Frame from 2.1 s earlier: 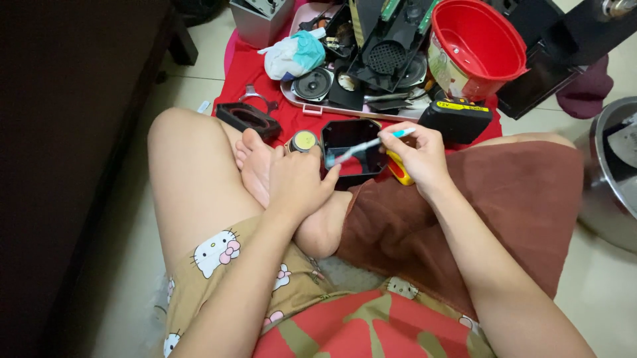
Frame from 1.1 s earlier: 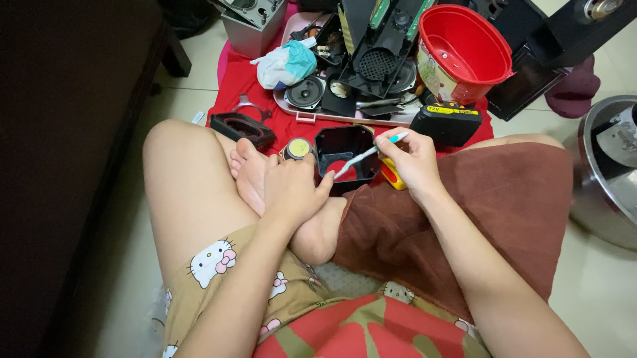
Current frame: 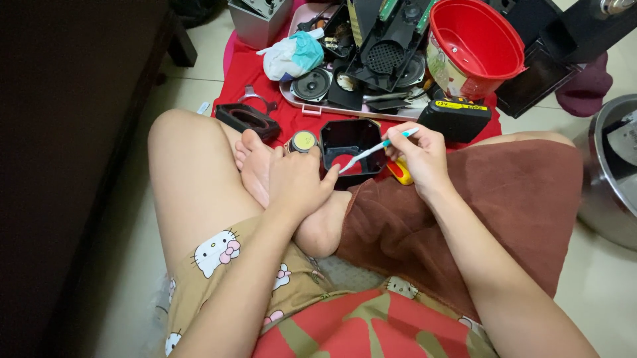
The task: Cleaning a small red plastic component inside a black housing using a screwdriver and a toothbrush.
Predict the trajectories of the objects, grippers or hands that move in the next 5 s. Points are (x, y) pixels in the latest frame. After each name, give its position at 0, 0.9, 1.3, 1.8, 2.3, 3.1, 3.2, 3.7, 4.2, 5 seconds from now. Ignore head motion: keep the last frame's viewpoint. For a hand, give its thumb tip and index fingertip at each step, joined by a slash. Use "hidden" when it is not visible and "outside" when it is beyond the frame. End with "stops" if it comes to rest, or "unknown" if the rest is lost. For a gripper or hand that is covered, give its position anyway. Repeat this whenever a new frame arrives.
right hand: (391, 132)/(384, 135) (376, 136)/(373, 133) (381, 131)/(374, 130) (380, 132)/(372, 134) (385, 129)/(375, 133) (377, 135)/(370, 138) (380, 132)/(371, 134) (383, 129)/(374, 134) stops

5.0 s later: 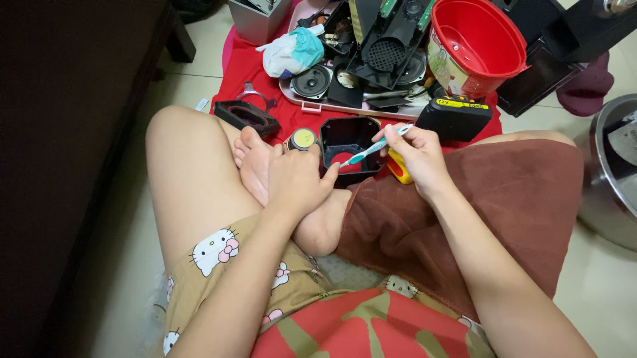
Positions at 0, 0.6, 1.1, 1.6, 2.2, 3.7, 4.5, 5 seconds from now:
white and teal toothbrush: (373, 148) (373, 147) (372, 148) (382, 140) (379, 141) (389, 145) stops
right hand: (388, 126)/(376, 136) (386, 123)/(375, 135) (384, 127)/(381, 132) (413, 109)/(403, 121) (405, 113)/(400, 123) (429, 107)/(411, 123) (401, 114)/(388, 134) (414, 110)/(398, 130)

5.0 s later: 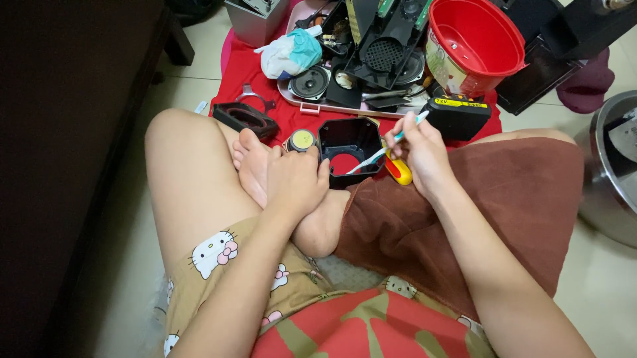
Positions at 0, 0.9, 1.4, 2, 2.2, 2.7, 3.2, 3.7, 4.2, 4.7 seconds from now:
white and teal toothbrush: (385, 148) (385, 149) (385, 153) (374, 154) (383, 158) (391, 157) (389, 157) (387, 153) (382, 156) (392, 155)
right hand: (412, 109)/(396, 130) (402, 113)/(391, 135) (389, 117)/(384, 146) (358, 147)/(363, 160) (370, 145)/(372, 167) (387, 140)/(380, 162) (383, 140)/(376, 159) (377, 137)/(376, 161) (372, 145)/(370, 163) (396, 143)/(392, 152)

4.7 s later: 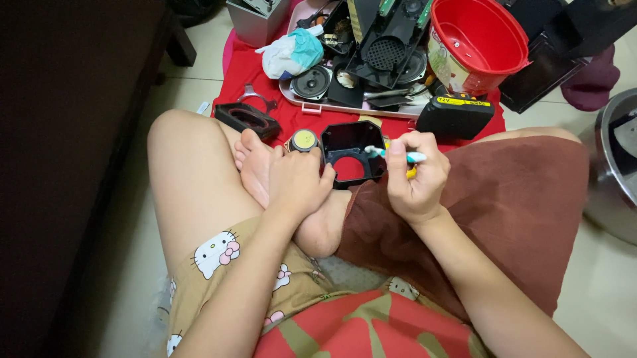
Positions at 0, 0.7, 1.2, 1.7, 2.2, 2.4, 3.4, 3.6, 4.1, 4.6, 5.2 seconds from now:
white and teal toothbrush: (392, 154) (391, 146) (387, 144) (377, 146) (365, 145) (365, 147) (371, 144) (359, 150) (367, 146) (361, 152) (370, 148)
right hand: (396, 141)/(392, 151) (387, 134)/(383, 130) (380, 134)/(379, 131) (370, 136)/(370, 125) (359, 144)/(354, 132) (358, 144)/(354, 133) (365, 145)/(357, 140) (353, 152)/(348, 142) (358, 144)/(354, 142) (351, 150)/(347, 149) (360, 141)/(359, 139)

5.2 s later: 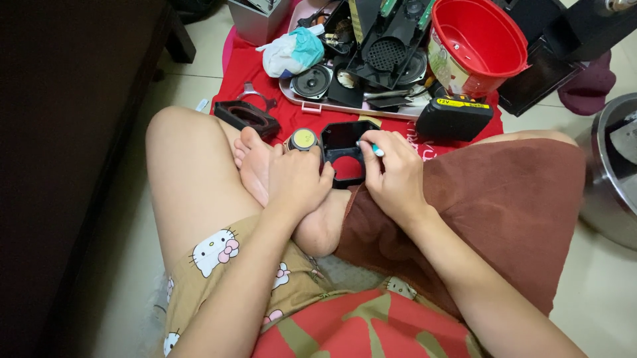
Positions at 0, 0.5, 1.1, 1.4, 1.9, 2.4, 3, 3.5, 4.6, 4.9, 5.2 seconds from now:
white and teal toothbrush: (371, 148) (377, 148) (378, 150) (385, 149) (388, 154) (384, 152) (388, 151) (391, 158) (376, 151) (380, 151) (390, 153)
right hand: (361, 141)/(360, 139) (368, 139)/(364, 138) (365, 143)/(365, 142) (373, 136)/(370, 137) (381, 138)/(377, 138) (371, 139)/(368, 139) (375, 137)/(371, 138) (387, 138)/(380, 137) (361, 144)/(359, 133) (366, 143)/(364, 135) (376, 138)/(371, 134)

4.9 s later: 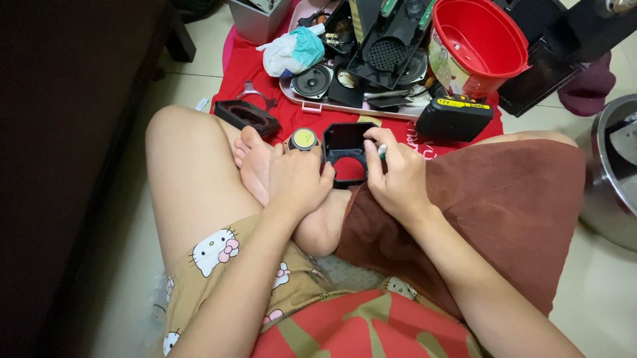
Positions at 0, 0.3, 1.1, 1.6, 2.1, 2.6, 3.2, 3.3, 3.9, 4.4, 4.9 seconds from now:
white and teal toothbrush: (381, 150) (390, 152) (394, 162) (382, 154) (372, 155) (379, 163) (376, 156) (374, 150) stops
right hand: (367, 143)/(364, 134) (377, 138)/(372, 134) (384, 143)/(379, 141) (365, 140)/(362, 134) (362, 144)/(362, 146) (398, 122)/(385, 154) (402, 120)/(380, 147) (406, 119)/(382, 143) (407, 116)/(371, 129) (405, 116)/(369, 134) (416, 114)/(376, 133)

